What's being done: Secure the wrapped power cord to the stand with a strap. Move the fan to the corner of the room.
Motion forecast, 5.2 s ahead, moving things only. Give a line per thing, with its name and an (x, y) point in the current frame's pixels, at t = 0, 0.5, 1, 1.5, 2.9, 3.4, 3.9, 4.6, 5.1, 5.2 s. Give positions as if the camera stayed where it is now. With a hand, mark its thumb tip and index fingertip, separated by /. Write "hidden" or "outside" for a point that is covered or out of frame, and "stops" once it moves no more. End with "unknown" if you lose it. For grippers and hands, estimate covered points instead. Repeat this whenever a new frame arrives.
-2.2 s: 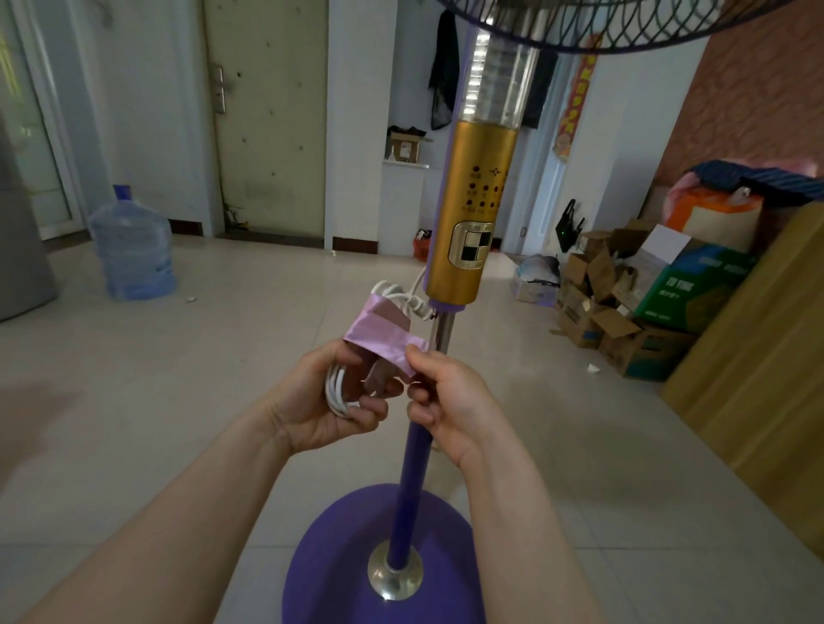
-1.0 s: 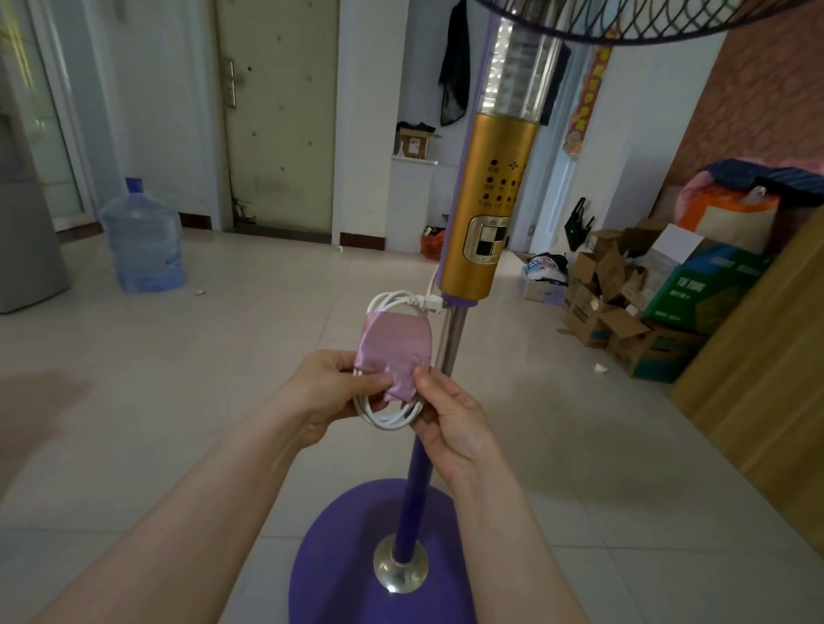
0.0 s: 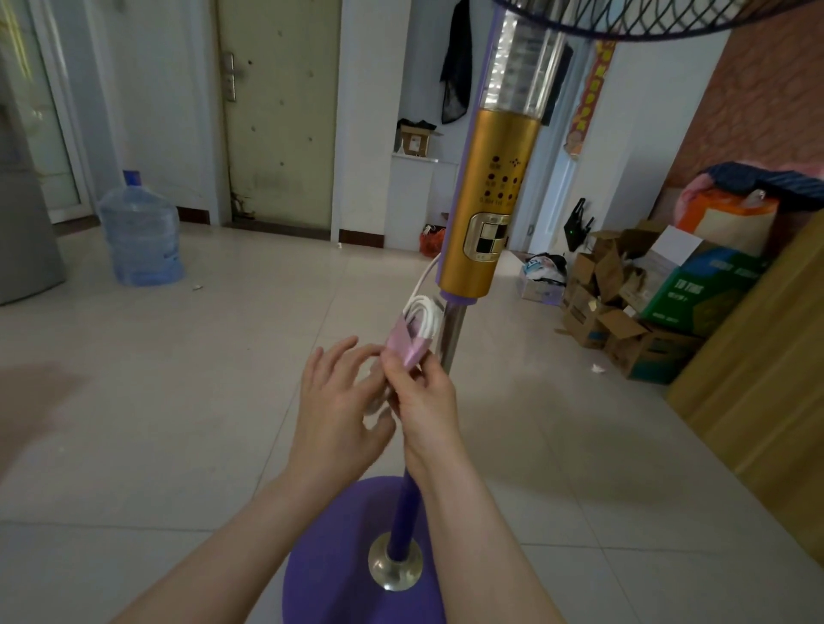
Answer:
purple and gold pedestal fan: (466, 270) (466, 270) (466, 270) (466, 270) (461, 276) (457, 279) (446, 279) (460, 110) outside outside
coiled white power cord with pink strap: (409, 341) (394, 353) (386, 335) (471, 339) (449, 334) (447, 336) (437, 340) (442, 170) outside outside
left hand: (385, 401)/(395, 361) (370, 350)/(379, 354) (355, 339)/(360, 327) (432, 366)/(442, 359) (464, 351)/(444, 328) (458, 351)/(449, 337) (445, 354)/(445, 336) (464, 188)/(470, 176) outside outside
right hand: (382, 351)/(388, 336) (398, 367)/(398, 357) (415, 373)/(425, 354) (456, 360)/(455, 326) (445, 202)/(511, 176) (443, 208)/(501, 182) (433, 196)/(490, 168) outside outside outside

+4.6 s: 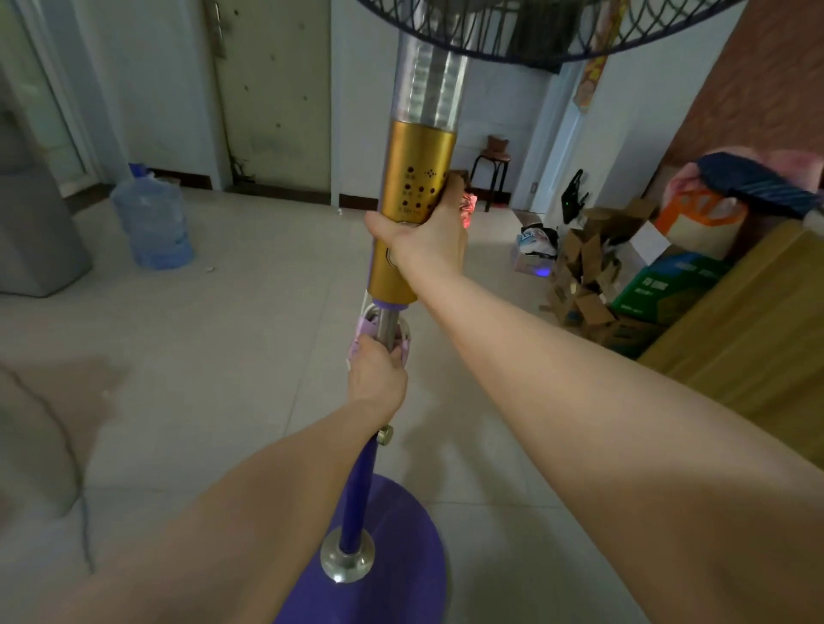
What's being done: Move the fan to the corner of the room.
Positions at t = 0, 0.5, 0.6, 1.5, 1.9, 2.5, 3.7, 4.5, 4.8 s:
purple and gold pedestal fan: (394, 283) (440, 172) (461, 141) outside outside hidden hidden hidden hidden
coiled white power cord with pink strap: (379, 335) (417, 238) (435, 205) (652, 115) outside hidden hidden hidden hidden
left hand: (393, 347)/(397, 338) (445, 249)/(436, 256) (467, 219)/(458, 228) (720, 140)/(673, 161) outside unknown
right hand: (371, 212)/(424, 185) outside outside outside unknown

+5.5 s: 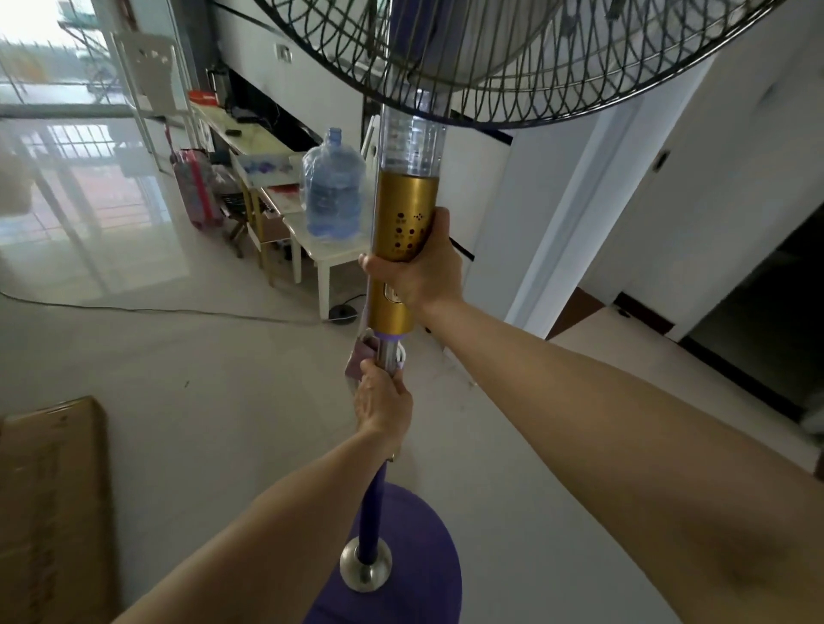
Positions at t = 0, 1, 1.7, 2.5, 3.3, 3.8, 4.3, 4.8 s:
purple and gold pedestal fan: (390, 314) (396, 213) (404, 186) (402, 177) (407, 228) (408, 240) stops
coiled white power cord with pink strap: (369, 356) (382, 244) (393, 215) (390, 203) (398, 245) (402, 255) stops
left hand: (394, 368)/(385, 371) (397, 253)/(394, 255) (405, 221)/(403, 223) (401, 208)/(399, 209) (407, 250)/(405, 250) (409, 260)/(407, 258) (411, 258)/(410, 256) (409, 255)/(407, 248)
right hand: (364, 258)/(410, 223) (381, 170)/(410, 152) (393, 149)/(416, 135) (394, 146)/(414, 136) (399, 207)/(415, 198) (401, 224)/(416, 214) stops

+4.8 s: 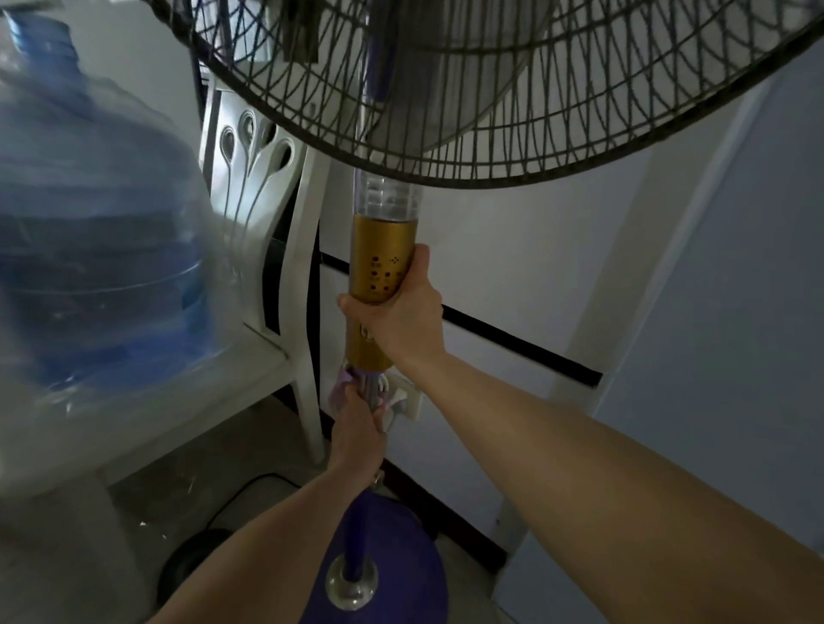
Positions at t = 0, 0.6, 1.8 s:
left hand: (379, 401)/(366, 378) (373, 407)/(368, 371) (376, 398)/(348, 362)
right hand: (340, 296)/(392, 263) (338, 298)/(394, 261) (332, 306)/(406, 276)

